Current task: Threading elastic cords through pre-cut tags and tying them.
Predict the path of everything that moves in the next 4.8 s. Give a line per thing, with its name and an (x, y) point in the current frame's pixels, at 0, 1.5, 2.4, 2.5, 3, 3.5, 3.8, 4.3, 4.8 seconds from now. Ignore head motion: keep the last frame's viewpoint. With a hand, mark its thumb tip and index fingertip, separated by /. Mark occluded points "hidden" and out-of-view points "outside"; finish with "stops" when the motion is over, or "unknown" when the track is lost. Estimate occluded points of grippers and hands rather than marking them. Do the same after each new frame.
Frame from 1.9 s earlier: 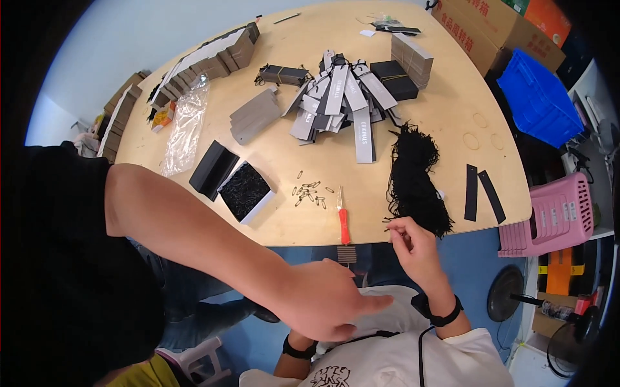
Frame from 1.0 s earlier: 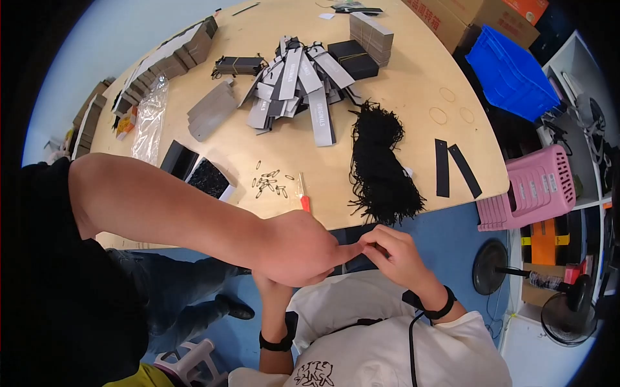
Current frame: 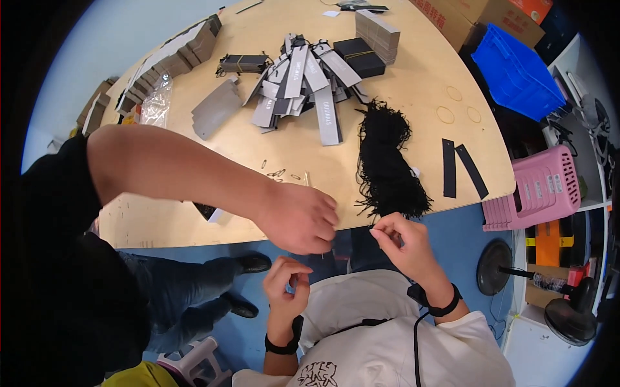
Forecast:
black elastic cord: (371, 228) (377, 226) (378, 229) (366, 239) (355, 254) (357, 250) (363, 237) (350, 241) (354, 240)
left hand: (300, 275)/(306, 270) (289, 268)/(294, 263) (290, 256)/(291, 252) (289, 252)/(289, 247) (288, 219)/(279, 202) (293, 196)/(284, 194) (288, 206)/(285, 206) (343, 244)/(340, 240) (348, 248)/(345, 244)
right hand: (375, 232)/(379, 229) (378, 229)/(384, 229) (379, 232)/(383, 231) (369, 238)/(372, 238) (358, 253)/(361, 252) (360, 254)/(364, 250) (365, 241)/(370, 240) (356, 246)/(355, 237) (359, 241)/(360, 234)

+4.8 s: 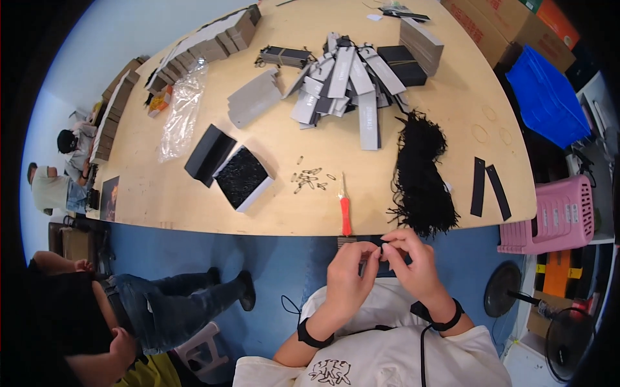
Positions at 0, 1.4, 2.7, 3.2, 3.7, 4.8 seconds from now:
black elastic cord: (382, 247) (368, 249) (380, 255) (380, 256) (379, 260) (341, 250)
small black safety pin: (379, 250) hidden (378, 256) (378, 257) (378, 260) (349, 257)
left hand: (375, 253)/(372, 249) (417, 301)/(427, 288) (373, 260)/(374, 256) (371, 262)/(374, 258) (372, 263)/(374, 257) (324, 244)/(326, 243)
right hand: (386, 248)/(388, 242) (372, 248)/(373, 246) (384, 256)/(385, 253) (384, 254)/(385, 251) (381, 258)/(386, 254) (387, 274)/(389, 264)

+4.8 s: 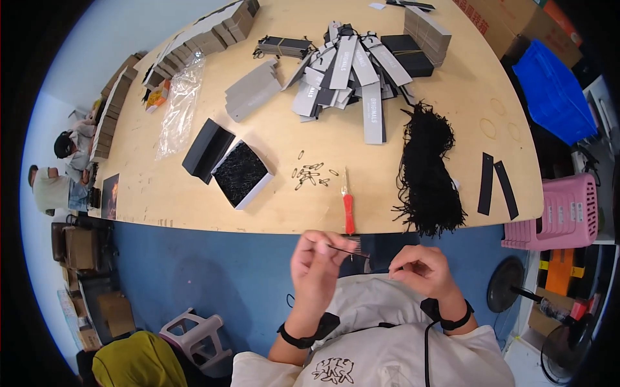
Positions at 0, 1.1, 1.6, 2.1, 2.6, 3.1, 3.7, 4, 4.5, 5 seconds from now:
black elastic cord: (344, 251) (381, 264) (377, 269) (381, 266) (376, 271) (385, 272) (391, 269) (387, 266) (386, 261) (384, 261)
left hand: (326, 244)/(328, 243) (366, 262)/(368, 261) (364, 268)/(366, 265) (366, 270)/(369, 264) (370, 271)/(375, 267) (378, 270)/(381, 269) (383, 271)/(386, 266) (382, 275)/(385, 269) (381, 269)/(382, 261) (380, 265)/(379, 259)
right hand: (391, 274)/(393, 264) (396, 261)/(388, 255) (384, 270)/(386, 263) (389, 265)/(386, 262) (384, 268)/(383, 264) (390, 271)/(392, 268) (394, 261)/(396, 258) (392, 263)/(393, 257) (389, 261)/(391, 256) (387, 259)/(390, 247)

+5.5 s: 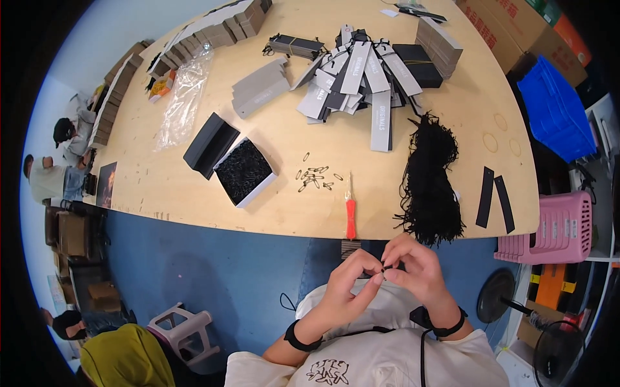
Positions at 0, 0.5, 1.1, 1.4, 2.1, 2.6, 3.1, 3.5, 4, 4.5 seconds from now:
black elastic cord: (385, 269) (383, 283) (387, 270) (380, 272) (372, 273) (385, 275) (371, 285) (374, 273) (369, 268) (378, 274)
small black safety pin: hidden hidden hidden hidden (358, 304) (364, 297) (369, 290) (373, 284) (368, 280) (378, 285)
left hand: (379, 277)/(377, 273) (379, 287)/(383, 282) (382, 276)/(382, 273) (372, 275)/(369, 274) (359, 268)/(366, 273) (378, 279)/(380, 272) (379, 287)/(381, 284) (370, 280)/(371, 280) (365, 270)/(365, 272) (372, 278)/(374, 278)
right hand: (387, 274)/(390, 263) (390, 283)/(388, 278) (388, 271)/(392, 267) (387, 270)/(390, 266) (388, 270)/(392, 266) (389, 272)/(391, 268) (383, 279)/(382, 277) (380, 279)/(380, 266) (375, 282)/(373, 264) (383, 278)/(384, 270)

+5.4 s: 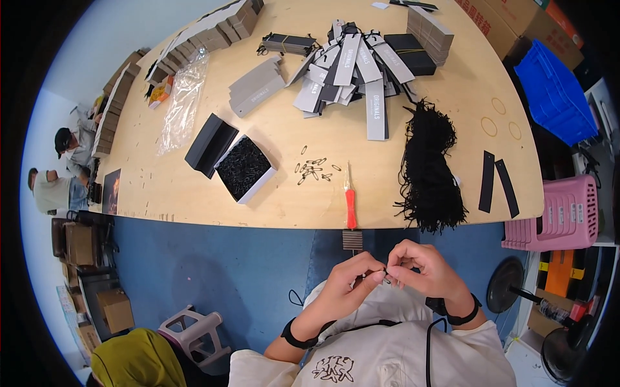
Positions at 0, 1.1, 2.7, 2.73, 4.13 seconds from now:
black elastic cord: (385, 273) (388, 274) (377, 264) (377, 264) (373, 268)
left hand: (382, 276)/(384, 274) (383, 279)/(386, 278) (373, 266)/(375, 267) (373, 266)/(375, 267) (365, 268)/(364, 265)

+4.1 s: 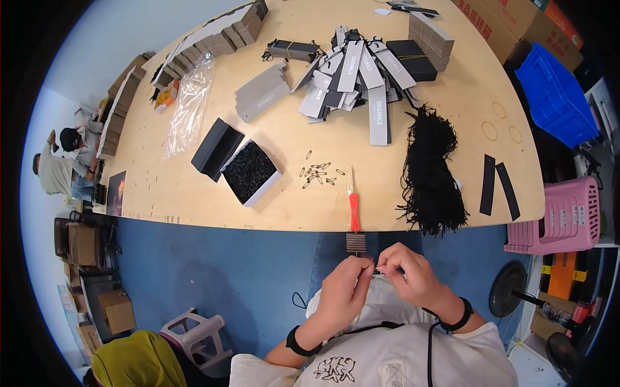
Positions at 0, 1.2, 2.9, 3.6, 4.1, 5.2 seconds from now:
black elastic cord: (376, 270) (379, 276) (385, 259) (386, 265) stops
small black safety pin: hidden (378, 286) hidden (387, 273) (386, 275) (383, 276)
left hand: (368, 270)/(367, 267) (372, 282)/(374, 278) (378, 267)/(383, 262) (380, 268)/(380, 270) (377, 270)/(380, 265) (376, 271)/(381, 263)

